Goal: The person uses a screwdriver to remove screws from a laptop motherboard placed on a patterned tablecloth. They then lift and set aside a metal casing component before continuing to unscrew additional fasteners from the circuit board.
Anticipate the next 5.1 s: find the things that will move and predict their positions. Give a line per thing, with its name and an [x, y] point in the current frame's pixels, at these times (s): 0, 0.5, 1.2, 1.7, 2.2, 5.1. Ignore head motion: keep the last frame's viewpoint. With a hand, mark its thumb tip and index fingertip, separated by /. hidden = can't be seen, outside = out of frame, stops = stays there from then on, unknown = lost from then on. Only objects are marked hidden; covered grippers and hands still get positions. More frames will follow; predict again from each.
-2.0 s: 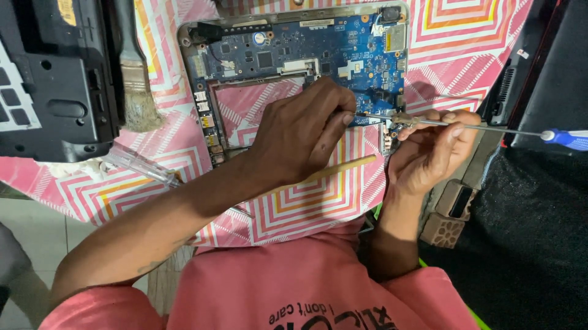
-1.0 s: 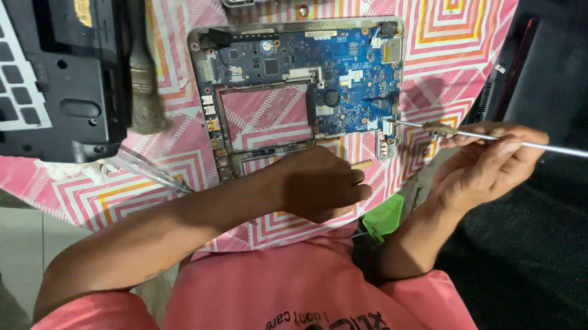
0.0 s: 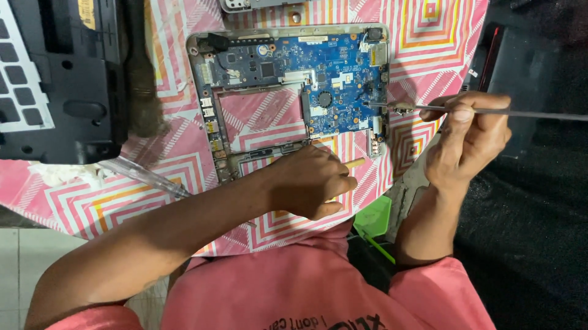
long screwdriver with blue and white handle: [510, 113] [500, 124] [491, 126] [515, 132] [537, 137] hidden
left hand: [338, 205]/[333, 191] [338, 206]/[331, 191] [342, 199]/[334, 190] [470, 144]/[496, 100] [531, 150]/[536, 129] [386, 87]/[387, 86]
right hand: [464, 111]/[455, 102] [449, 125]/[439, 124] [429, 113]/[433, 125] [426, 123]/[438, 134] [424, 121]/[435, 131] unknown

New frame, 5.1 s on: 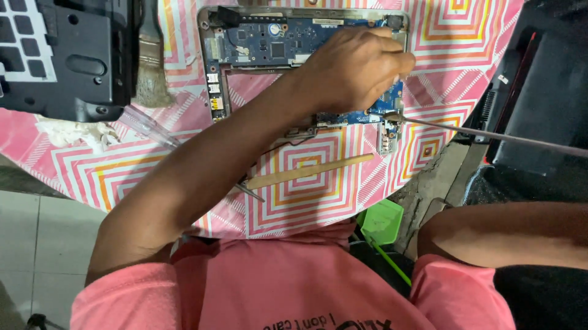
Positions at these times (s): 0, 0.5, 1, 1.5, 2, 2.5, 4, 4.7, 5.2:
long screwdriver with blue and white handle: hidden hidden [492, 120] [550, 114] [554, 102] [528, 94] [524, 90] [539, 90] [538, 91]
left hand: [393, 76]/[395, 76] [389, 65]/[384, 71] [386, 68]/[385, 71] [410, 56]/[411, 57] [403, 62]/[395, 64] [313, 96]/[315, 93] [186, 226]/[184, 224] [208, 244]/[199, 223] [209, 243]/[209, 235]

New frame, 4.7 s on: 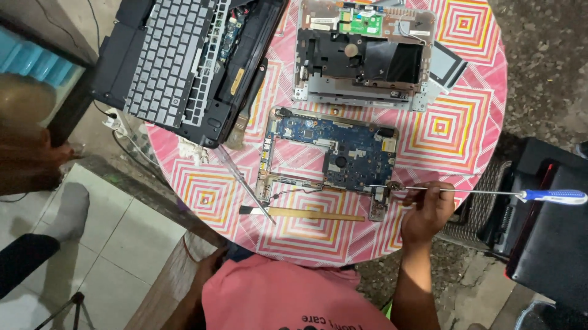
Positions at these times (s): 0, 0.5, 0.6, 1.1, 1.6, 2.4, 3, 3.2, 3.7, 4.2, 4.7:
long screwdriver with blue and white handle: [482, 192] [481, 192] [481, 191] [481, 190] [485, 193] [469, 193] [450, 179] [433, 174] [429, 176] [426, 179] [424, 180]
left hand: [230, 262]/[230, 245] [231, 264]/[234, 258] [226, 265]/[228, 264] [232, 248]/[231, 242] [231, 233]/[232, 234] [219, 286]/[210, 282] [336, 168]/[342, 165] [332, 175]/[336, 168] stops
right hand: [437, 186]/[426, 189] [436, 188]/[427, 193] [437, 188]/[427, 193] [439, 186]/[429, 189] [440, 187]/[430, 189] [434, 187]/[428, 190] [405, 177]/[393, 177] [395, 174]/[384, 173] [392, 175]/[382, 176] [388, 177]/[380, 179] [382, 176]/[374, 179]

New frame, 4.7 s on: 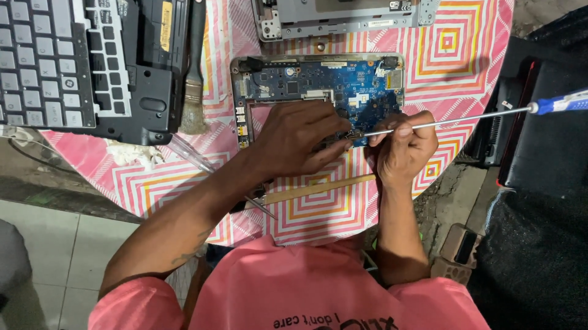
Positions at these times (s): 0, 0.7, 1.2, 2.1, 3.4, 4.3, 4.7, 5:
long screwdriver with blue and white handle: [469, 118] [466, 120] [474, 128] [474, 127] [475, 129] stops
left hand: [352, 140]/[348, 129] [341, 126]/[342, 127] [329, 107]/[337, 107] [332, 110]/[337, 114] stops
right hand: [409, 125]/[394, 129] [401, 127]/[386, 125] [436, 127]/[420, 122] [445, 125]/[431, 119] stops

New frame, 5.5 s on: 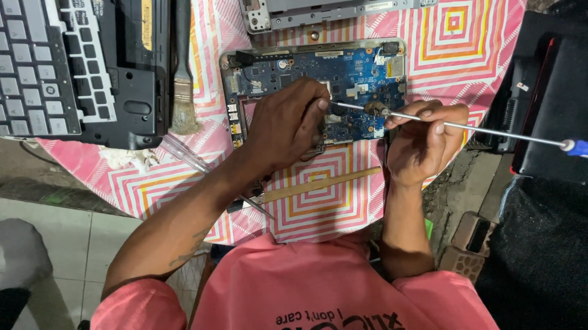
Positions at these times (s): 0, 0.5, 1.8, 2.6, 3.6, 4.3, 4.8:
long screwdriver with blue and white handle: [480, 129] [476, 138] [506, 116] [558, 77] [552, 78] [528, 81] [525, 78]
left hand: [320, 100]/[323, 106] [316, 94]/[322, 109] [337, 125]/[337, 120] [337, 136]/[334, 131] [338, 135]/[335, 131] [339, 136]/[336, 129] [338, 139]/[333, 134]
right hand: [444, 125]/[428, 119] [440, 132]/[424, 125] [467, 115]/[445, 107] [523, 79]/[500, 75] [509, 82]/[486, 79] [486, 87]/[456, 86] [491, 82]/[471, 77]

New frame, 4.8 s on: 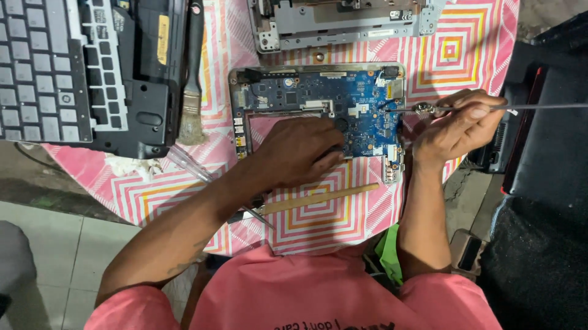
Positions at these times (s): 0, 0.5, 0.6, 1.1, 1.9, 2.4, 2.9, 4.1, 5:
long screwdriver with blue and white handle: [514, 107] [519, 105] [518, 103] [529, 101] [489, 56] [485, 70] [496, 71] [519, 46] [521, 57]
left hand: [338, 155]/[333, 149] [383, 215]/[383, 216] [372, 260]/[379, 258] [372, 270]/[367, 268] [382, 272]/[365, 266] [367, 274]/[360, 268] [359, 275]/[349, 274] [364, 271]/[359, 272] [362, 264]/[356, 270]
right hand: [483, 109]/[465, 103] [489, 104]/[468, 104] [486, 103]/[466, 102] [511, 99]/[486, 86] [473, 57]/[474, 36] [464, 73]/[448, 66] [466, 72]/[448, 69] [476, 54]/[455, 55] [472, 58]/[451, 56]

